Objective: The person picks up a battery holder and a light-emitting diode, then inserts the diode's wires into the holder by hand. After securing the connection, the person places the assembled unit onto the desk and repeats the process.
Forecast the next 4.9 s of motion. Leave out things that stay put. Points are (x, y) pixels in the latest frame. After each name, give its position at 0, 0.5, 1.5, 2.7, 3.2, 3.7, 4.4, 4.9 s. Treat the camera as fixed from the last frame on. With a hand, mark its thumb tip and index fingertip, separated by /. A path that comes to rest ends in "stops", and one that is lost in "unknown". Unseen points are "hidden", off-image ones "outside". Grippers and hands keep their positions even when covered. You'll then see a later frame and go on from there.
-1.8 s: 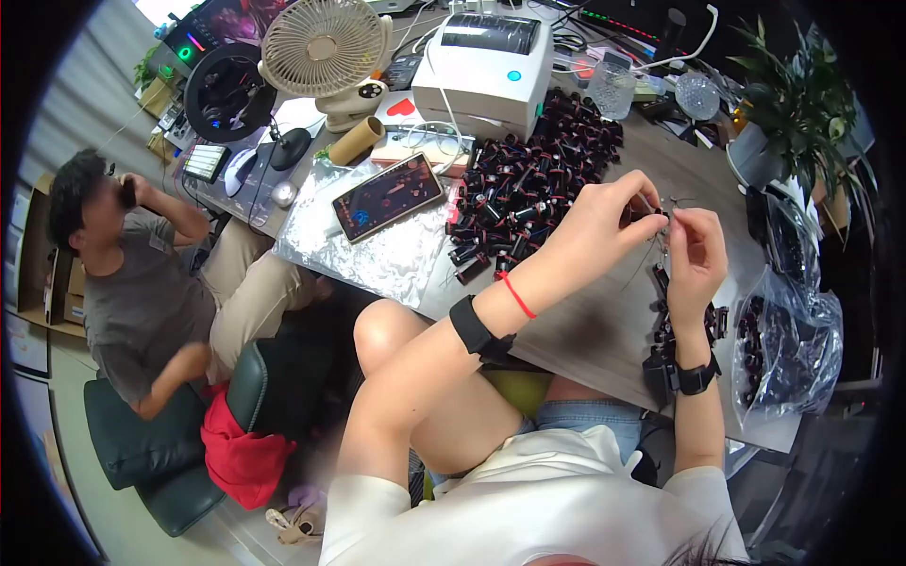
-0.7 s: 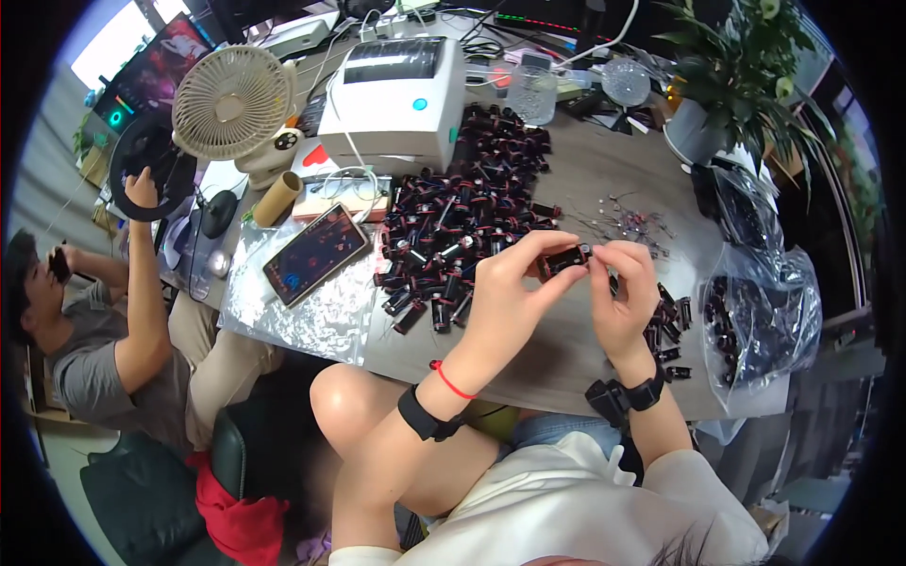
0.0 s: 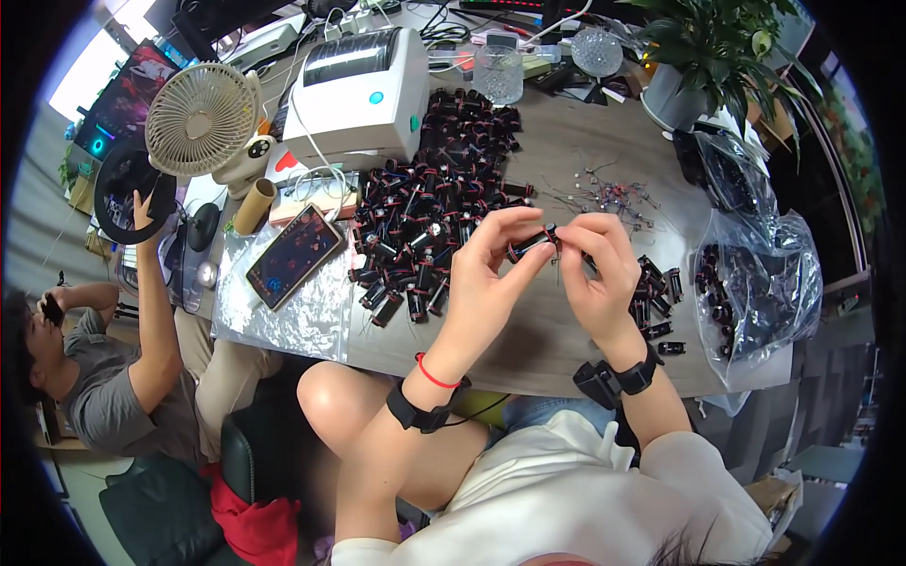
black battery holder: (532, 243) (508, 253) (516, 253) (497, 251) (507, 248) (503, 255) (498, 256) hidden
small LED with thin wire leads: (556, 239) (529, 271) (548, 254) (528, 252) (540, 250) (538, 256) (529, 259) (522, 258)
left hand: (547, 247)/(540, 217) (527, 259)/(517, 233) (525, 257)/(520, 235) (508, 260)/(504, 240) (515, 258)/(509, 233) (512, 261)/(506, 242) (506, 266)/(500, 245) unknown
right hand: (565, 243)/(562, 232) (551, 251)/(552, 238) (555, 251)/(562, 236) (535, 257)/(532, 251) (547, 252)/(542, 244) (542, 257)/(537, 246) (537, 264)/(530, 253) (534, 263)/(527, 253)

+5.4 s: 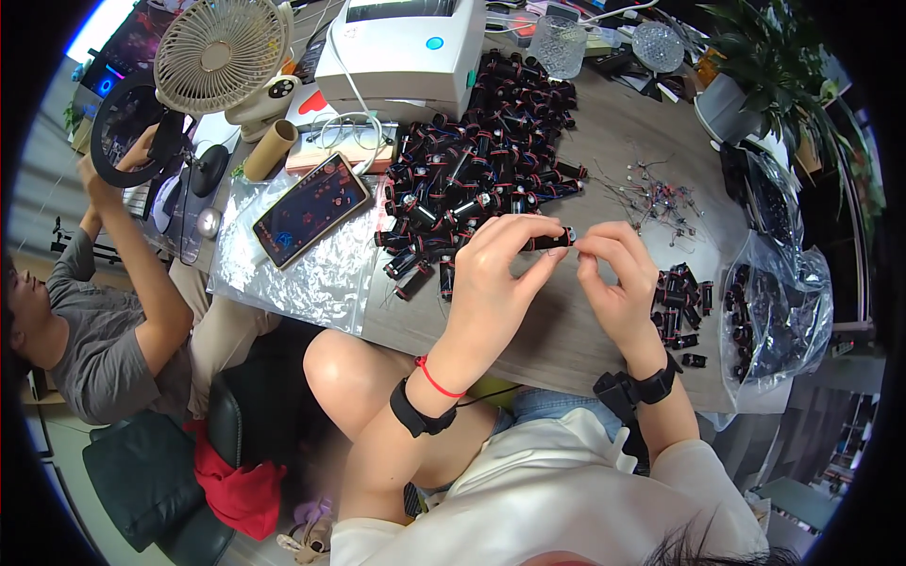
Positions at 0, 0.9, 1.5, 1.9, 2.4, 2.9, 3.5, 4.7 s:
black battery holder: hidden (553, 241) (562, 238) (554, 232) (555, 238) (558, 238) (558, 242) (548, 220)

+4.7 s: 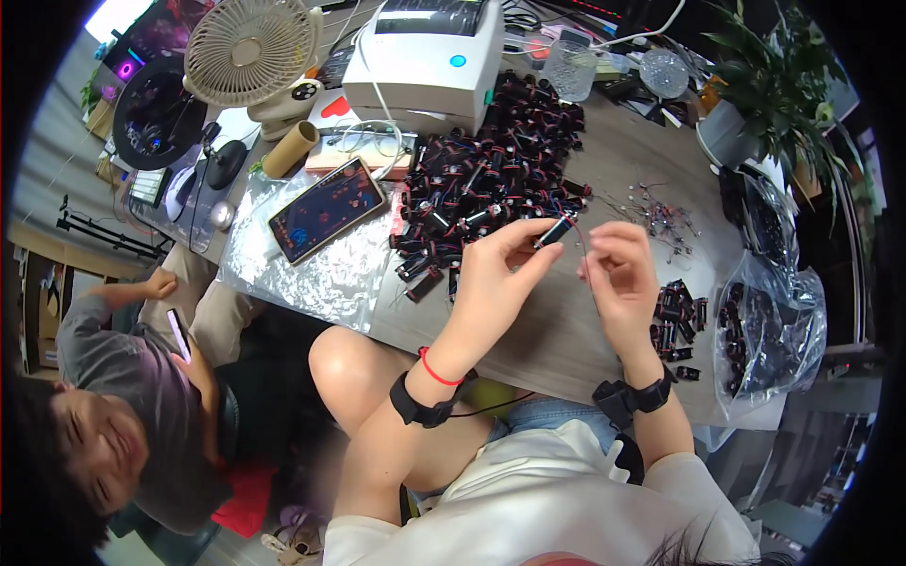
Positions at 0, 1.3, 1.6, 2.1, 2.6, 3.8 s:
left hand: (556, 254)/(554, 224) (531, 248)/(554, 231) (536, 250)/(556, 235) (537, 253)/(557, 238) (539, 254)/(560, 237) (538, 255)/(548, 248)
right hand: (593, 257)/(596, 233) (609, 251)/(605, 242) (607, 250)/(601, 241) (607, 248)/(600, 241) (603, 249)/(597, 239) (583, 261)/(574, 238)

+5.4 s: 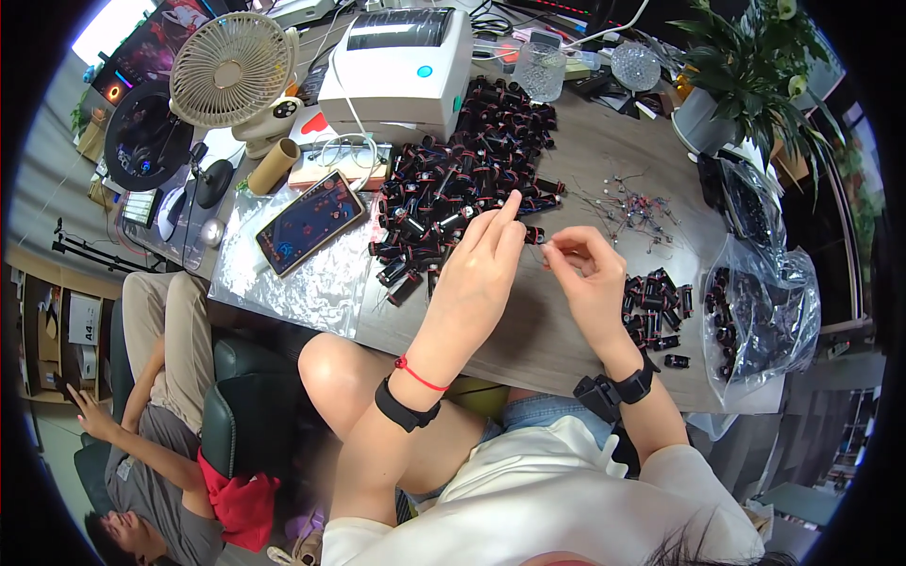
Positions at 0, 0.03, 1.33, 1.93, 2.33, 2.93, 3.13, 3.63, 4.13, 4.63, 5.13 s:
black battery holder: (529, 235) (531, 235) (542, 232) (553, 231) (563, 231) (559, 241) (557, 239) (547, 231) (549, 233) stops
small LED with thin wire leads: (544, 250) (544, 251) hidden hidden (570, 249) (576, 236) (575, 250) (563, 249) (581, 241) (571, 243) (572, 242)
left hand: (510, 247)/(513, 237) (511, 247)/(514, 236) (560, 358)/(564, 329) (564, 277)/(591, 237) (558, 246)/(569, 221) (561, 253)/(564, 230) (559, 252)/(558, 229) (553, 241)/(545, 218) (550, 251)/(550, 230) (547, 251)/(554, 234) (542, 251)/(553, 234)
right hand: (548, 251)/(549, 243) (547, 251)/(549, 240) (546, 245)/(548, 227) (581, 223)/(578, 202) (578, 239)/(583, 208) (578, 235)/(583, 222) (583, 240)/(581, 219) (600, 233)/(593, 215) (602, 232)/(601, 223) (590, 239)/(591, 231) (581, 242)/(579, 233)

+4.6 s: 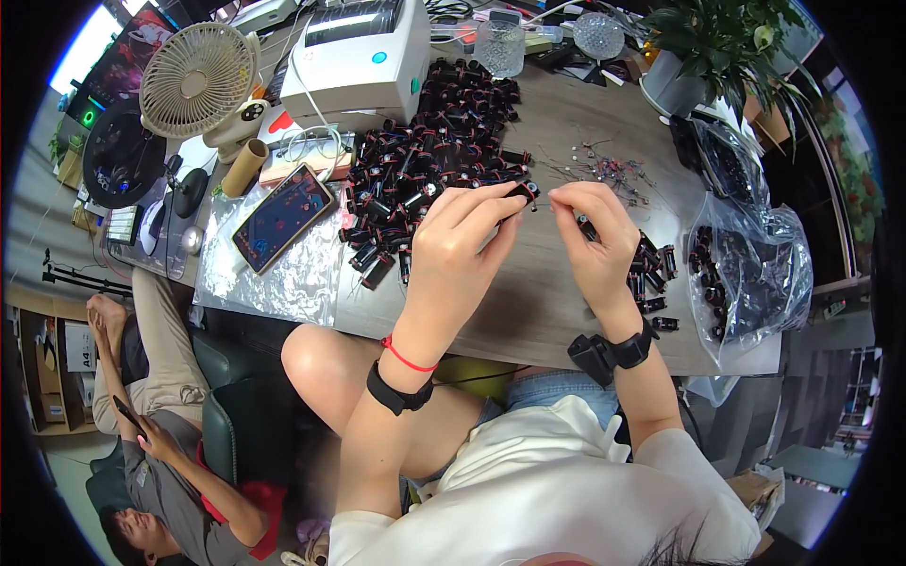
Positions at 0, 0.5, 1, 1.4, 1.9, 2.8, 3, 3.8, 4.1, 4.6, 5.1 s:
black battery holder: (518, 195) (518, 197) (519, 202) (517, 203) (519, 205) (512, 207) (508, 203) (492, 205) (490, 209) (492, 216) (504, 209)
small LED with thin wire leads: (535, 207) (539, 208) (533, 224) hidden hidden hidden hidden (502, 231) (502, 237) hidden hidden
left hand: (512, 218)/(516, 199) (508, 219)/(515, 200) (497, 224)/(505, 208) (506, 218)/(509, 201) (505, 220)/(510, 207) (500, 219)/(501, 206) (496, 221)/(496, 211) (484, 203)/(478, 203) (475, 194)/(469, 192) (481, 197)/(475, 191) (492, 213)/(487, 202)
right hand: (557, 202)/(556, 194) (549, 207)/(545, 198) (537, 215)/(529, 186) (536, 214)/(530, 186) (533, 219)/(527, 193) (523, 222)/(520, 193) (519, 224)/(510, 190) (513, 236)/(500, 202) (507, 240)/(496, 225) (515, 230)/(507, 218) (523, 224)/(515, 212)

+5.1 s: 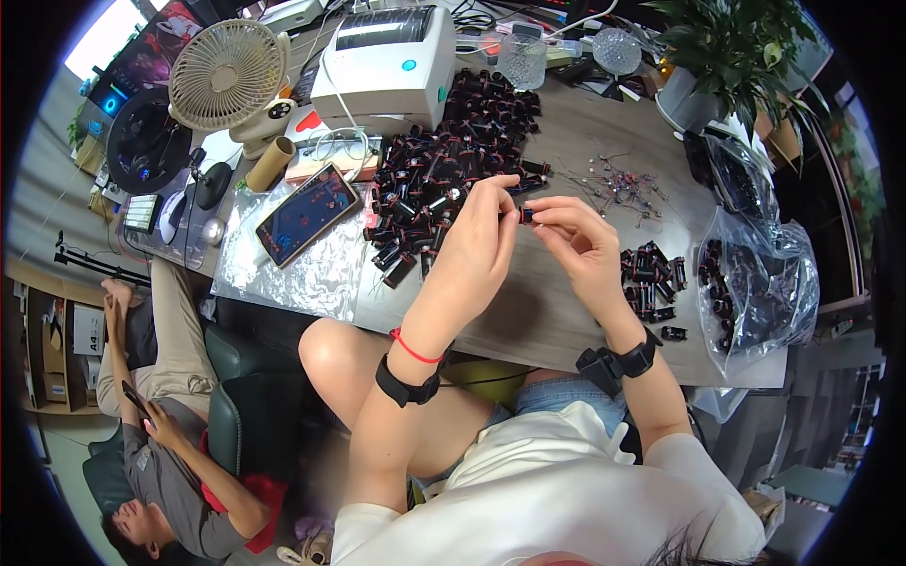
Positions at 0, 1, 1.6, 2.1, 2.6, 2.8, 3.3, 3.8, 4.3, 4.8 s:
black battery holder: (524, 215) (516, 217) (527, 228) (531, 203) stops
left hand: (513, 218)/(508, 208) (507, 204)/(506, 196) (516, 207)/(520, 199) (525, 216)/(501, 196) (537, 222)/(527, 204) (533, 218)/(529, 208) (536, 223)/(533, 212) (535, 225)/(524, 207) (541, 221)/(531, 220) (537, 222)/(528, 207)
right hand: (541, 230)/(534, 218) (537, 231)/(530, 222) (542, 224)/(536, 220) (559, 217)/(559, 208) (554, 221)/(551, 216) (553, 218)/(550, 212) (554, 221)/(553, 217) (554, 219)/(555, 219) (557, 217)/(556, 211) (558, 216)/(558, 207)

